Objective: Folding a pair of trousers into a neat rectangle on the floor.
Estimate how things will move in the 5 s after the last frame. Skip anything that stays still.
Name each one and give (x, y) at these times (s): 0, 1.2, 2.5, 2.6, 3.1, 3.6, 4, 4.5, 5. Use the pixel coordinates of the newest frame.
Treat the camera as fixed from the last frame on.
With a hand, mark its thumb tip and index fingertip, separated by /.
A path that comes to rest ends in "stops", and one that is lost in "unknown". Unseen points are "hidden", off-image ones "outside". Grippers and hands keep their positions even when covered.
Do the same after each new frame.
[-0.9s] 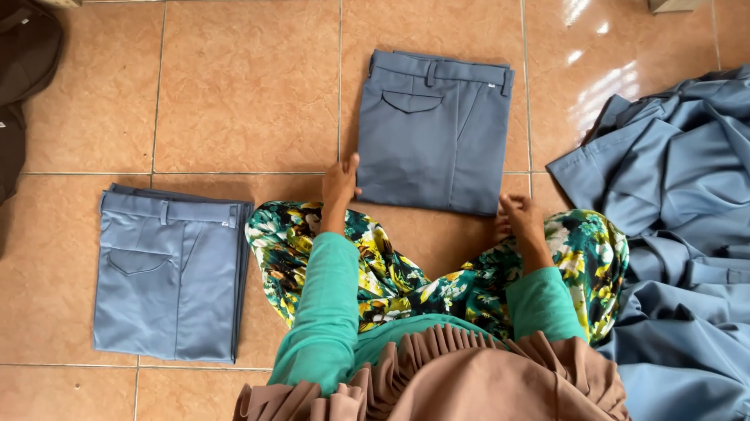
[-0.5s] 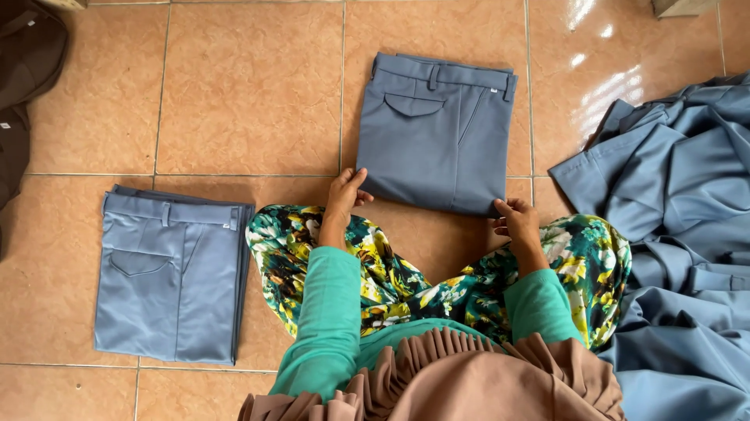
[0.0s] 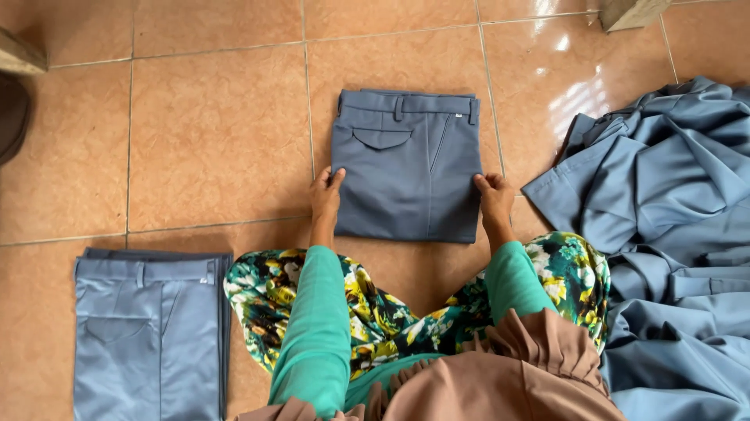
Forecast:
left hand: (340, 171)/(336, 170) (343, 168)/(326, 164) (423, 212)/(417, 187) (424, 212)/(417, 186) (422, 209)/(417, 182) (420, 212)/(416, 183) (416, 212)/(412, 185) (415, 209)/(410, 184) (360, 224)/(340, 211)
right hand: (476, 177)/(479, 179) (481, 137)/(487, 135) (433, 201)/(445, 179) (447, 188)/(463, 168) (451, 131)/(455, 115) (456, 96)/(467, 98) (429, 122)/(452, 98) (428, 185)/(445, 162) (443, 186)/(457, 163)

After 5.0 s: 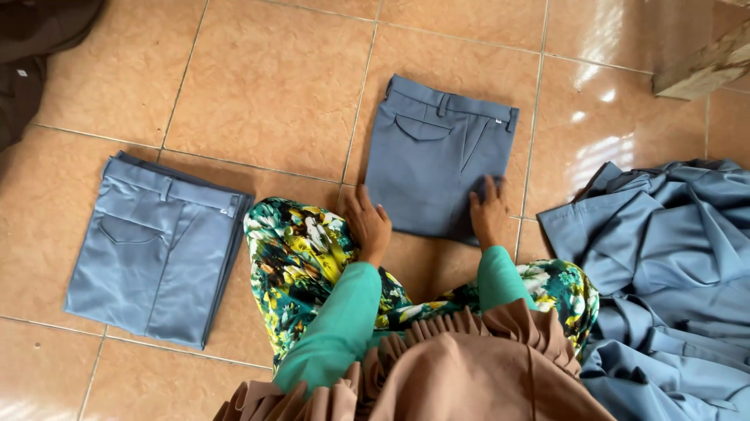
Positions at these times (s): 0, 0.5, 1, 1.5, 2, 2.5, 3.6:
folded blue-grey trousers: (438, 160) (432, 166) (424, 198) (346, 157) (106, 257) (150, 262) (136, 269)
left hand: (382, 207)/(368, 189) (447, 225)/(426, 232) (415, 248)/(401, 247) (293, 199)/(291, 188) (132, 335)/(114, 326) (176, 340)/(156, 343) (213, 229)/(188, 218)
right hand: (468, 195)/(488, 176) (453, 228)/(473, 223) (494, 184)/(501, 185) (432, 94)/(441, 96) (185, 200)/(210, 187) (225, 217)/(236, 194) (224, 225)/(207, 198)

